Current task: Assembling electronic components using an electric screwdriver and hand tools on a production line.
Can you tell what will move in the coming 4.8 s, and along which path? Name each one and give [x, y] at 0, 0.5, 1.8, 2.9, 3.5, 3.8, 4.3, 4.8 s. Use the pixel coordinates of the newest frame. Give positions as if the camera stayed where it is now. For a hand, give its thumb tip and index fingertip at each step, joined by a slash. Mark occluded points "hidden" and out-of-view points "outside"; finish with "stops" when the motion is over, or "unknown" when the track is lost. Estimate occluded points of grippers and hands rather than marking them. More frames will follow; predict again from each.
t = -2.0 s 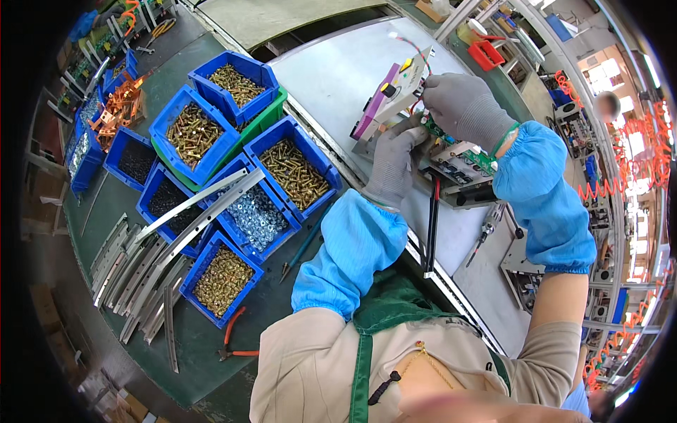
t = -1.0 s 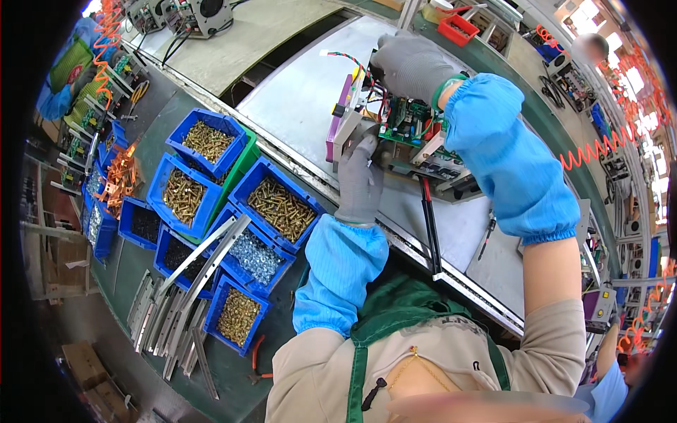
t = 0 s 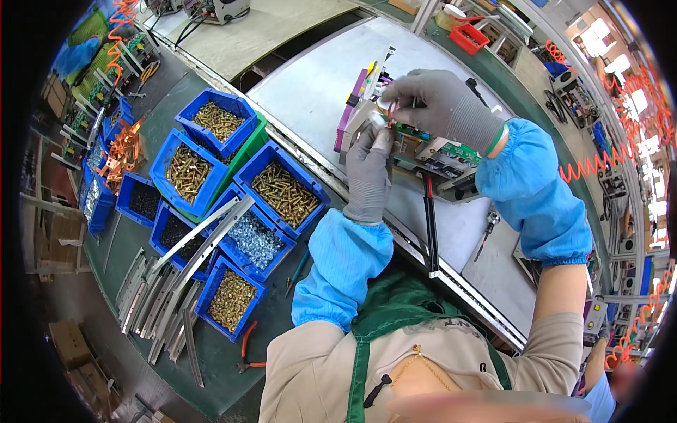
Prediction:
thin red and black wire with white plug: [389, 111] [379, 51] [379, 51] [393, 83] [397, 91] [405, 95] [416, 99] [419, 102]
left hand: [383, 131]/[389, 123] [377, 130]/[386, 122] [390, 137]/[393, 123] [384, 115]/[393, 103] [384, 118]/[393, 105] [387, 119]/[399, 107] [390, 119]/[402, 107] [397, 125]/[408, 113]
right hand: [402, 107]/[385, 80] [400, 119]/[395, 115] [394, 69]/[392, 51] [413, 82]/[410, 75] [403, 82]/[411, 76] [415, 83]/[419, 75] [431, 75]/[427, 76] [420, 78]/[417, 79]

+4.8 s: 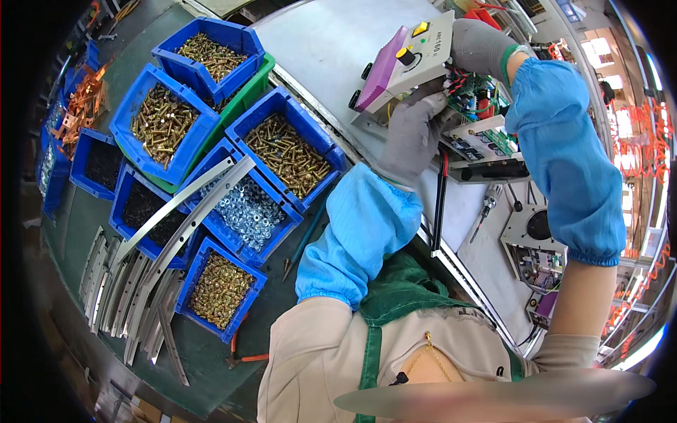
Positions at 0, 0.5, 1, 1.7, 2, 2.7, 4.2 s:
thin red and black wire with white plug: [451, 76] [435, 105] [423, 83] [444, 68] [446, 66] [452, 62] [450, 69]
left hand: [438, 97]/[449, 87] [398, 89]/[418, 72] [409, 108]/[413, 103] [422, 79]/[429, 71] [424, 82]/[431, 72] [450, 98]/[440, 75] [451, 102]/[440, 76]
right hand: [457, 53]/[453, 53] [446, 131]/[433, 120] [428, 110]/[421, 97] [451, 74]/[447, 64] [455, 73]/[452, 65] [475, 60]/[473, 56] [464, 67]/[470, 60]

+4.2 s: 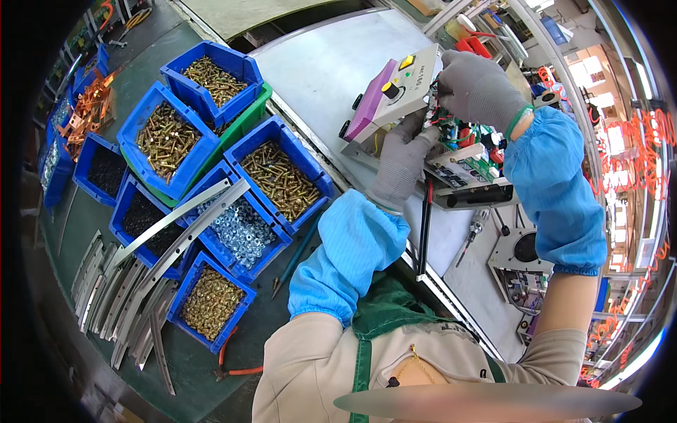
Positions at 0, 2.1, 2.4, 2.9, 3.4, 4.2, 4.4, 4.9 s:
thin red and black wire with white plug: [435, 100] [433, 86] stops
black-sleeved red cable with white connector: [425, 226] [425, 226] [414, 232] [429, 218] [460, 180] [494, 184] [485, 171] [467, 161]
left hand: [435, 132]/[426, 107] [409, 152]/[410, 135] [431, 270]/[444, 220] [446, 245]/[431, 219] [435, 175]/[434, 146] [453, 140]/[447, 125] [447, 130]/[439, 118] [433, 149]/[426, 129]
right hand: [449, 98]/[456, 90] [435, 236]/[421, 229] [420, 218]/[415, 201] [411, 217]/[417, 193] [448, 196]/[448, 156] [480, 176]/[470, 157] [479, 151]/[469, 134] [465, 130]/[460, 123]

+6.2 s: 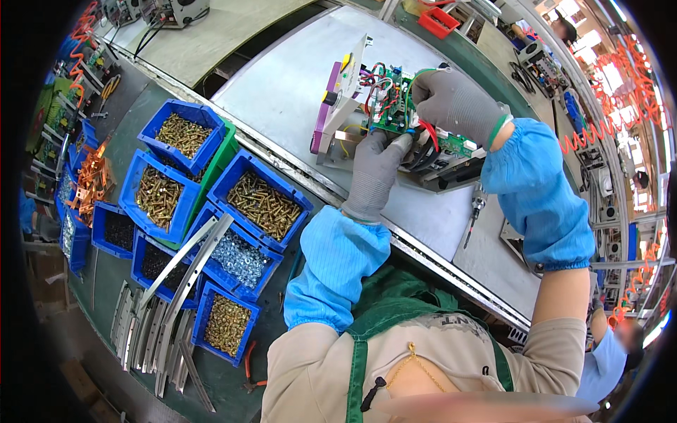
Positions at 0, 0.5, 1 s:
left hand: [406, 137]/[410, 131] [410, 135]/[413, 131] [416, 122]/[412, 127]

